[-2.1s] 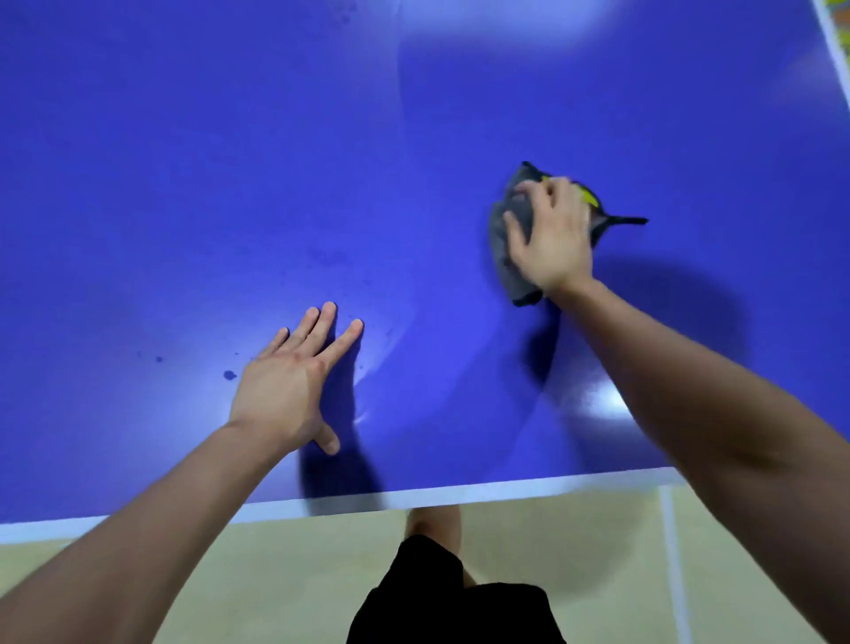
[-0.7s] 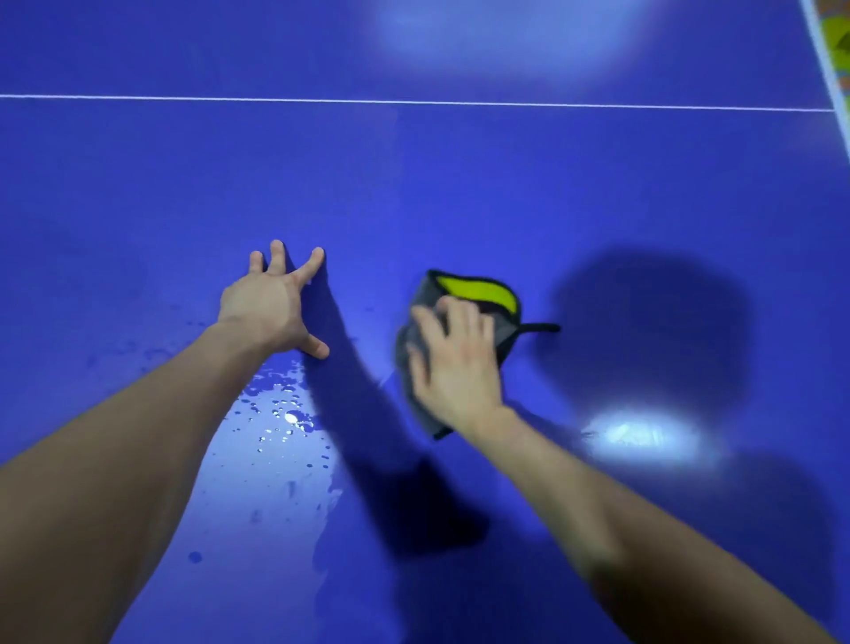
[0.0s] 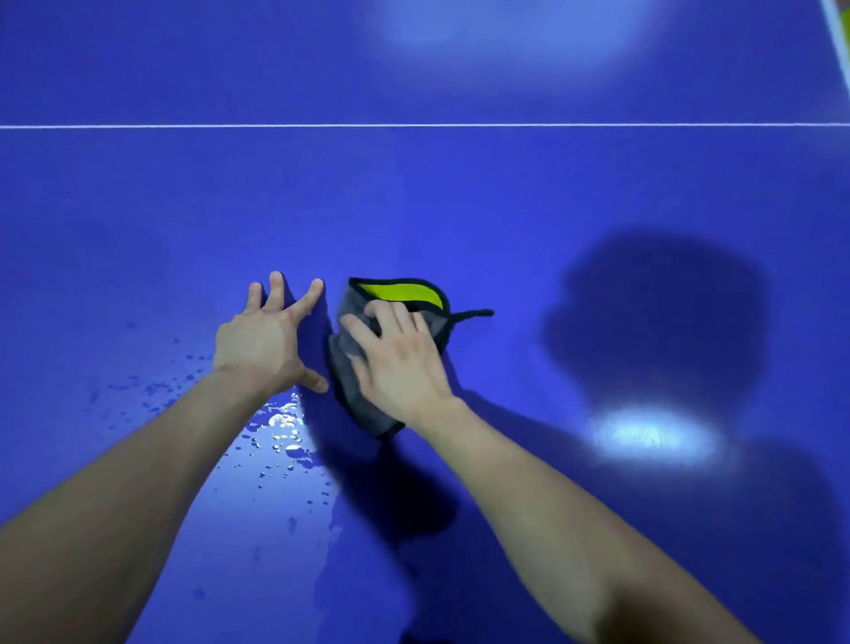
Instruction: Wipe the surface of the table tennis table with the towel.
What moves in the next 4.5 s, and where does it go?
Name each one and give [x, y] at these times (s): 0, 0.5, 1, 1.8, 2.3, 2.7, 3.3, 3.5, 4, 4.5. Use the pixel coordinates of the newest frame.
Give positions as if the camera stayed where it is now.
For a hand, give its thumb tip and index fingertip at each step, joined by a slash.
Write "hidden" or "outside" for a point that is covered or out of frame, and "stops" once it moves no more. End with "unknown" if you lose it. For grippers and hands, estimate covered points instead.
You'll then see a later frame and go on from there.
gray and yellow towel: [386, 349] [374, 278] [392, 182] [342, 167] [557, 297] [554, 388] [426, 523] [648, 620] [410, 627] [388, 532]
left hand: [333, 390]/[321, 274] [335, 392]/[319, 275] [332, 385]/[322, 268] [333, 387]/[322, 266] [337, 390]/[324, 270] [334, 384]/[312, 281] [327, 609]/[319, 495] outside/[317, 517] outside/[294, 545] [179, 540]/[163, 466]
right hand: [358, 353]/[352, 320] [343, 285]/[340, 255] [362, 173]/[373, 151] [307, 160]/[310, 137] [536, 277]/[557, 259] [528, 374]/[535, 343] [393, 551]/[388, 507] [619, 612]/[633, 574] outside/[354, 616] [358, 540]/[368, 504]

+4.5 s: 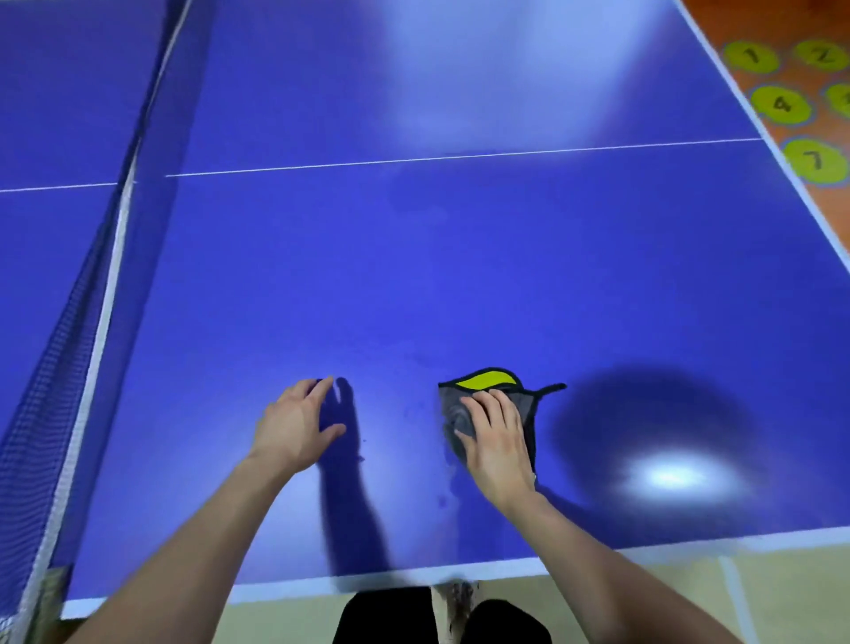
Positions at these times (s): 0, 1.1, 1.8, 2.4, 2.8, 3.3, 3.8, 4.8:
gray and yellow towel: [487, 420] [393, 283] [381, 253] [364, 242] [368, 252] [388, 213] [401, 225] [339, 385]
left hand: [342, 420]/[326, 372] [330, 261]/[319, 241] [322, 260]/[318, 242] [321, 261]/[317, 244] [317, 260]/[316, 243] [317, 260]/[316, 243] [314, 260]/[316, 245] [281, 377]/[281, 358]
right hand: [464, 429]/[470, 400] [386, 300]/[379, 276] [363, 258]/[367, 243] [353, 241]/[339, 237] [346, 254]/[343, 239] [369, 205]/[373, 185] [385, 218]/[389, 199] [328, 392]/[308, 379]

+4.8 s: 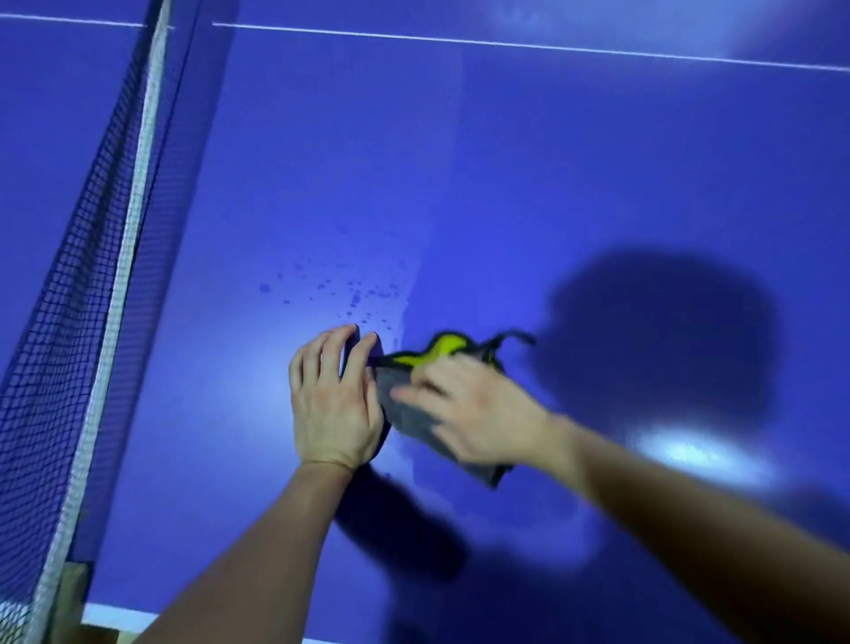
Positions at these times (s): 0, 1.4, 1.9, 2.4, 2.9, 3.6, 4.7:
gray and yellow towel: [442, 401] [689, 488] outside [585, 636] [470, 550] [624, 641] [540, 416]
left hand: [361, 369]/[362, 338] [373, 445]/[356, 392] [345, 631]/[339, 477] [350, 641]/[343, 484] [351, 640]/[344, 486] [349, 642]/[344, 489] [307, 418]/[326, 319]
right hand: [427, 410]/[400, 382] [661, 473]/[690, 440] [774, 634]/[811, 613] [567, 625]/[578, 581] [470, 555]/[427, 519] [596, 608]/[625, 589] [513, 393]/[547, 367]

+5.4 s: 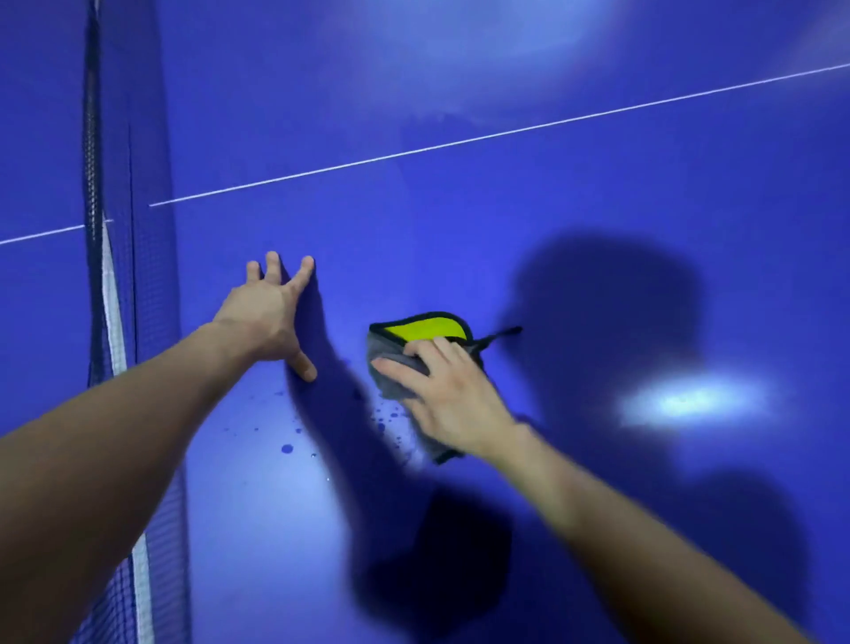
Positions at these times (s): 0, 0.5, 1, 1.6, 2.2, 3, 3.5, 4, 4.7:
gray and yellow towel: [428, 376] [344, 259] [358, 195] [361, 219] [315, 197] [317, 320] [334, 269] [342, 249] [300, 411]
left hand: [320, 389]/[310, 251] [322, 386]/[310, 258] [323, 380]/[309, 243] [328, 372]/[243, 259] [302, 449]/[245, 311] [303, 450]/[244, 312] [303, 453]/[248, 311] [304, 519]/[215, 411] [283, 626]/[215, 454]
right hand: [415, 386]/[384, 355] [336, 269]/[307, 238] [346, 203]/[323, 161] [345, 227]/[318, 200] [294, 209]/[264, 186] [283, 363]/[263, 339] [297, 286]/[285, 265] [289, 261]/[283, 235] [254, 441]/[242, 410]

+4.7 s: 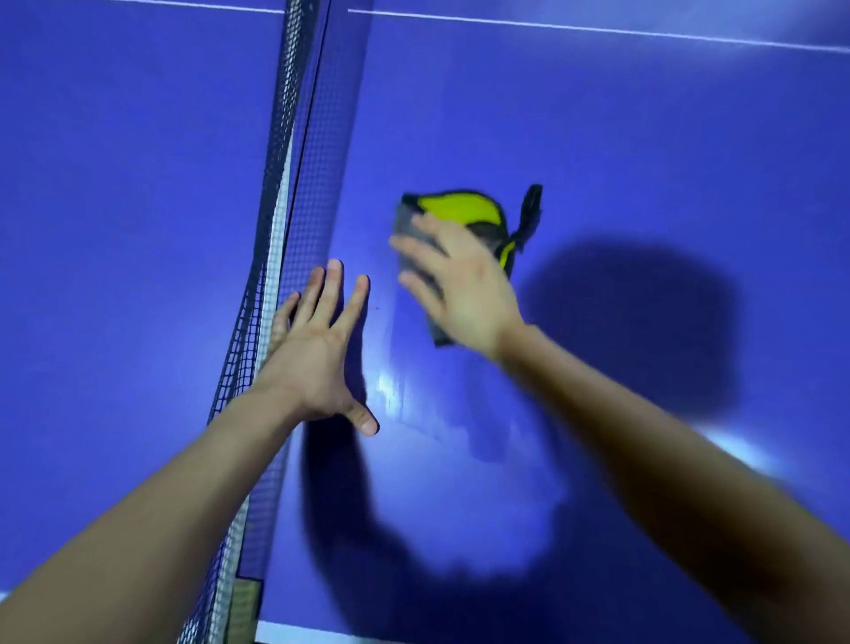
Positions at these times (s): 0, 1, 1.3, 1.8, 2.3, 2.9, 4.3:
gray and yellow towel: [453, 259] [579, 280] [508, 564] [458, 643] [404, 587] [375, 605] outside
left hand: [386, 443]/[362, 270] [383, 455]/[356, 366] [370, 629]/[344, 478] [371, 626]/[352, 480] [354, 605]/[345, 483] outside/[288, 632] outside/[364, 598]
right hand: [404, 270]/[397, 238] [527, 279]/[527, 240] [481, 599]/[458, 563] outside [367, 628]/[336, 588] outside/[313, 638] outside

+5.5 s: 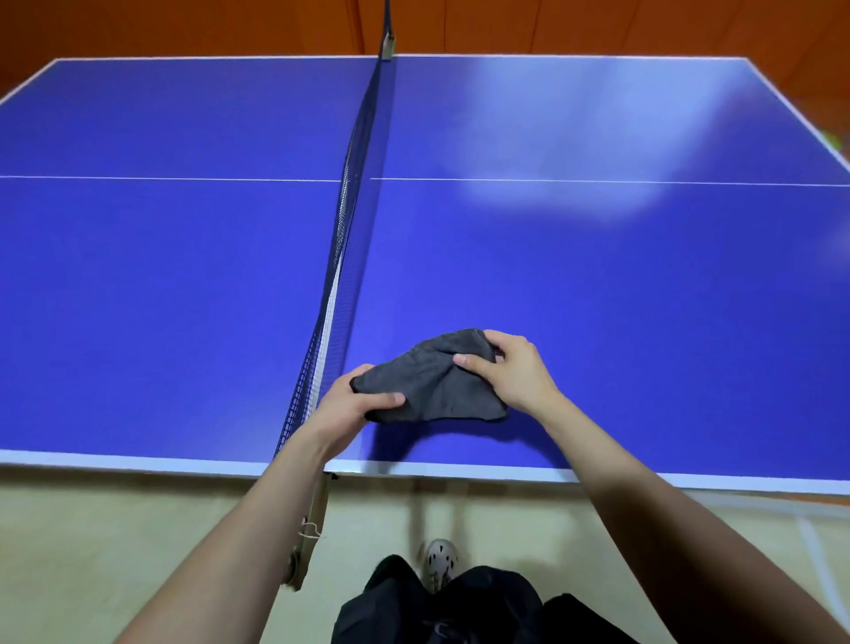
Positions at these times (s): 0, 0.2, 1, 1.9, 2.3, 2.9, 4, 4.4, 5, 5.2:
gray and yellow towel: [433, 380] [422, 400] [477, 425] [387, 448] [390, 330] [364, 367] [388, 401] [378, 374] [365, 396] [380, 320]
left hand: [406, 403]/[397, 386] [396, 397]/[383, 384] [296, 378]/[257, 326] [303, 392]/[289, 376] [300, 392]/[288, 371] stops
right hand: [456, 356]/[467, 362] [463, 370]/[473, 378] [445, 431]/[462, 390] [360, 452]/[371, 413] [358, 332]/[374, 304] [328, 375]/[341, 340] [350, 410]/[371, 369] [330, 381]/[366, 342] [318, 409]/[347, 357] [338, 314]/[362, 287]

